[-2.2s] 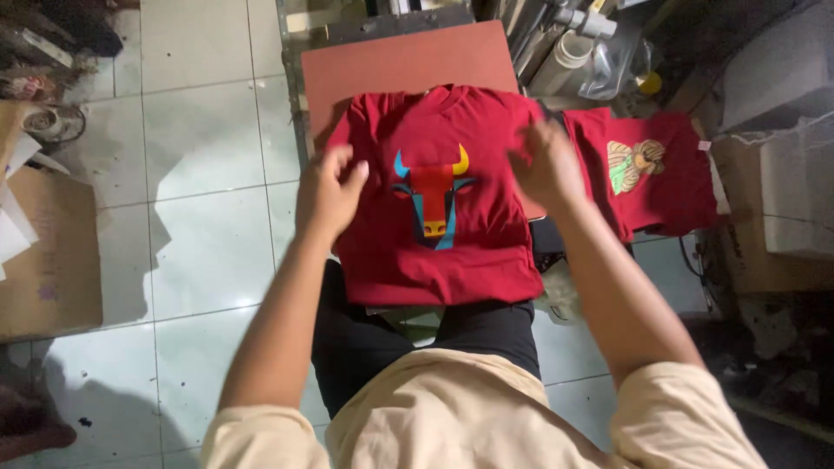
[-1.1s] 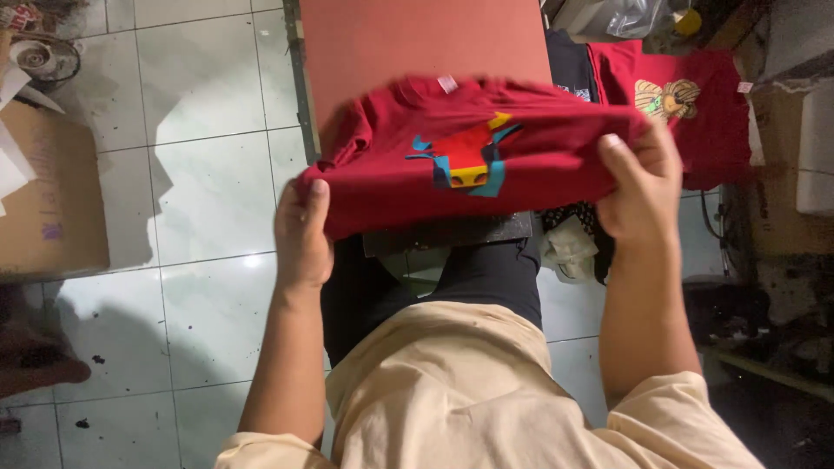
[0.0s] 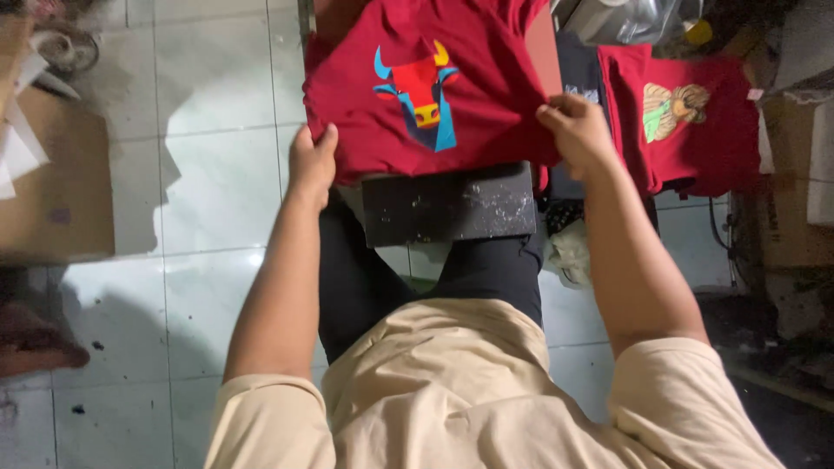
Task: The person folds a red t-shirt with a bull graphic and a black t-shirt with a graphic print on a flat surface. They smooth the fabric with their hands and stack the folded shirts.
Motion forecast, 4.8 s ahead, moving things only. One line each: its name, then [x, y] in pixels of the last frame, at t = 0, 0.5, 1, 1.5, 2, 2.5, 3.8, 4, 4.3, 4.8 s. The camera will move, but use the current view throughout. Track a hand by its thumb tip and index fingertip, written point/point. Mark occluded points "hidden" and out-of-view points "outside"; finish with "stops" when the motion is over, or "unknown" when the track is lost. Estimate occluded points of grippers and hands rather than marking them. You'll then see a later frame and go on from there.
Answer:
red t-shirt with bull graphic: [420, 91] [428, 90] [455, 27] [433, 15] [429, 64] [433, 69] [470, 21] outside outside [444, 28]
left hand: [335, 122]/[331, 123] [347, 119]/[352, 126] outside [331, 57]/[315, 60] [348, 126]/[341, 131] [344, 124]/[330, 131] [268, 19]/[279, 17] outside outside [339, 103]/[335, 107]
right hand: [534, 113]/[538, 107] [528, 103]/[525, 108] outside [543, 48]/[548, 42] [550, 101]/[555, 98] [557, 114]/[578, 103] outside outside outside [553, 84]/[562, 69]

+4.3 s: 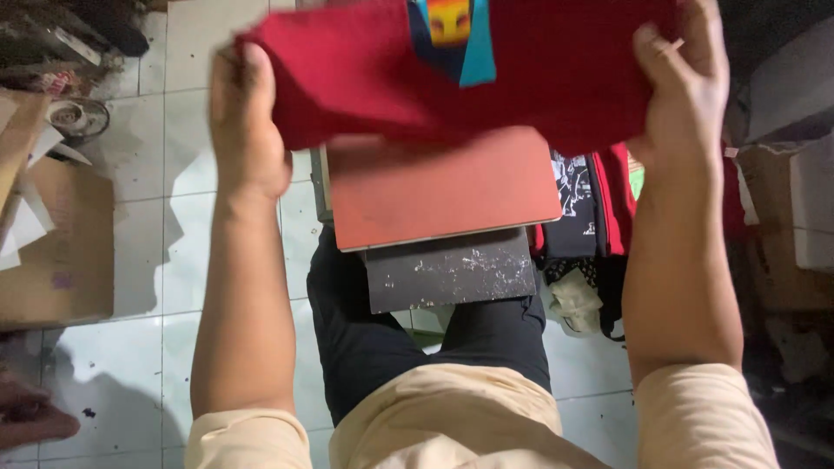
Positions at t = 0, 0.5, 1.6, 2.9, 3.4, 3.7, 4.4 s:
red t-shirt with bull graphic: [453, 59] [437, 118] [437, 136] stops
left hand: [254, 48]/[263, 47] [342, 184]/[338, 186] [347, 218]/[335, 211] [434, 188]/[429, 158] stops
right hand: [639, 37]/outside [540, 163]/[547, 149] [552, 187]/[567, 168] [454, 179]/[458, 168] [445, 186]/[448, 158] stops

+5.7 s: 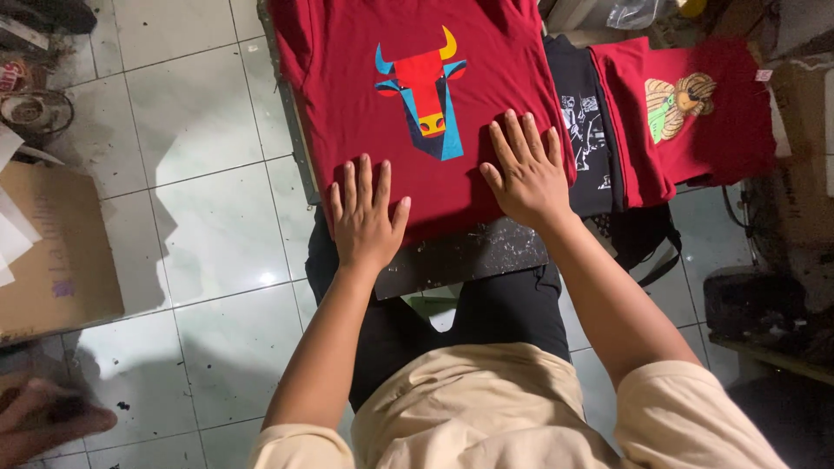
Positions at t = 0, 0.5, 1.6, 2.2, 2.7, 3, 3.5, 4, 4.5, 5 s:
left hand: [406, 200]/[387, 162] [430, 169]/[412, 127] [403, 154]/[383, 117] [404, 154]/[384, 115] [402, 165]/[382, 126] [402, 175]/[386, 149] [405, 167]/[391, 137] [414, 172]/[390, 138] [373, 199]/[364, 185] [343, 215]/[336, 219]
right hand: [483, 169]/[492, 125] [476, 189]/[483, 142] [466, 150]/[479, 107] [443, 164]/[449, 120] [463, 159]/[473, 116] [462, 158]/[472, 114] [451, 177]/[456, 159] [491, 159]/[499, 146] [543, 161]/[550, 149] [566, 157]/[578, 158]

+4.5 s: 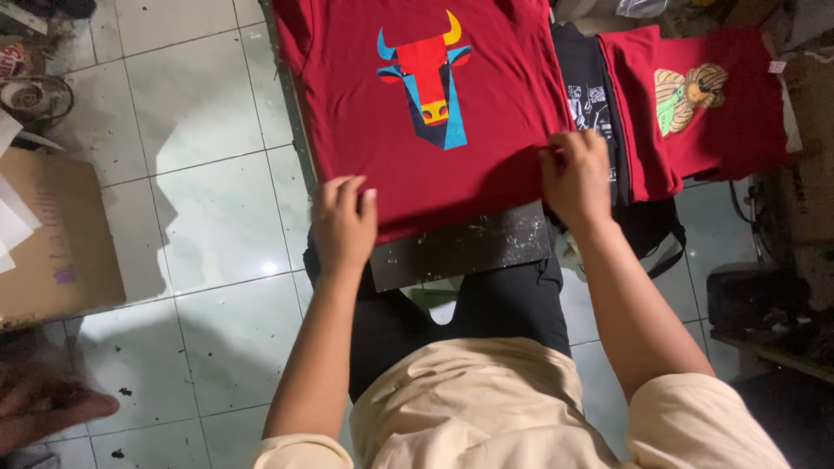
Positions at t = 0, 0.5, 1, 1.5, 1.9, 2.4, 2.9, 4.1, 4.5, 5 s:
left hand: [372, 192]/[363, 178] [342, 208]/[334, 212] [336, 217]/[322, 212] [340, 216]/[318, 205] [418, 147]/[393, 109] [415, 149]/[394, 110] [418, 161]/[394, 118] [443, 157]/[425, 118] [436, 161]/[424, 117] [427, 166]/[420, 151]
right hand: [545, 156]/[553, 143] [569, 151]/[581, 153] [565, 168]/[577, 161] [571, 163]/[586, 154] [452, 155]/[463, 108] [431, 118]/[441, 75] [483, 155]/[496, 111] [434, 120]/[433, 85] [453, 154]/[453, 118] [455, 154]/[463, 138]

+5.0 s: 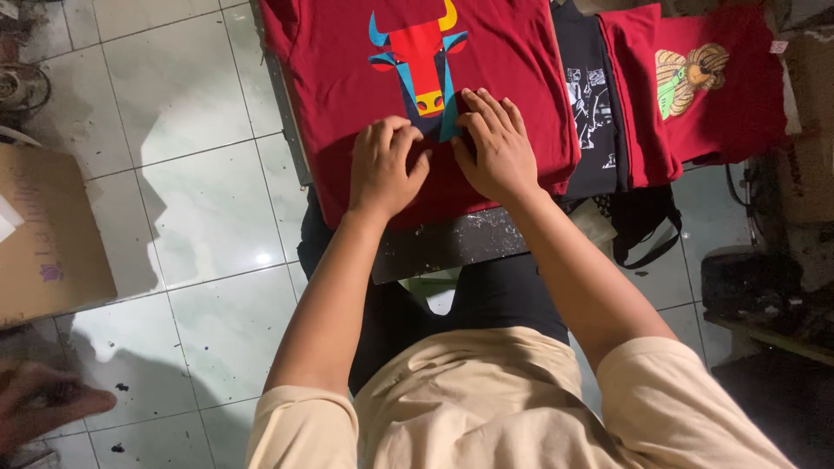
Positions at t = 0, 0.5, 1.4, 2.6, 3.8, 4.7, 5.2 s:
red t-shirt with bull graphic: [425, 78] [428, 79] [426, 74] [423, 43] [428, 83] stops
left hand: [425, 156]/[418, 139] [427, 155]/[416, 110] [333, 188]/[312, 172] [292, 158]/[288, 128] [402, 146]/[396, 137] [421, 166]/[394, 112] [413, 135]/[389, 84]
right hand: [454, 143]/[462, 125] [450, 117]/[460, 71] [566, 125]/[582, 117] [603, 90]/[602, 68] [477, 140]/[476, 101] [474, 108]/[487, 60] [483, 102]/[495, 66]

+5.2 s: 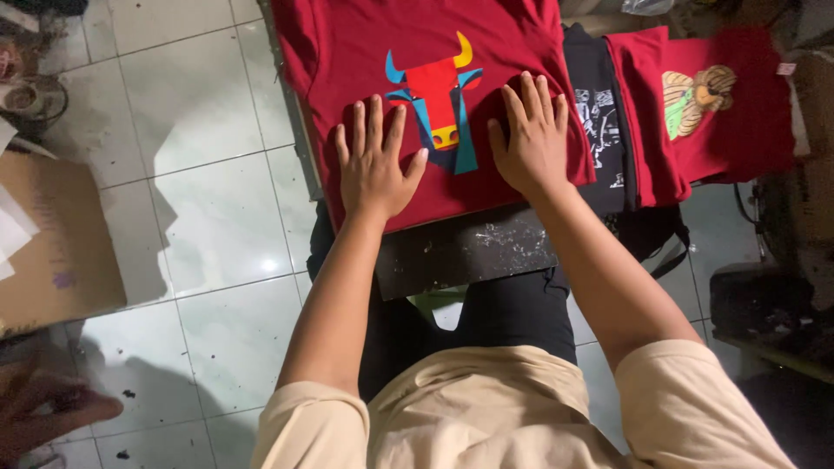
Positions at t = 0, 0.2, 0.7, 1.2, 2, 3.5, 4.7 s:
left hand: [423, 153]/[400, 104] [421, 153]/[404, 106] [431, 160]/[418, 110] [429, 162]/[416, 117] [429, 136]/[419, 94] [438, 160]/[430, 127] [440, 163]/[432, 129]
right hand: [492, 122]/[504, 87] [437, 144]/[436, 111] [462, 152]/[461, 118] [450, 132]/[450, 96] [468, 160]/[471, 124] [453, 160]/[454, 125] [471, 159]/[488, 112]

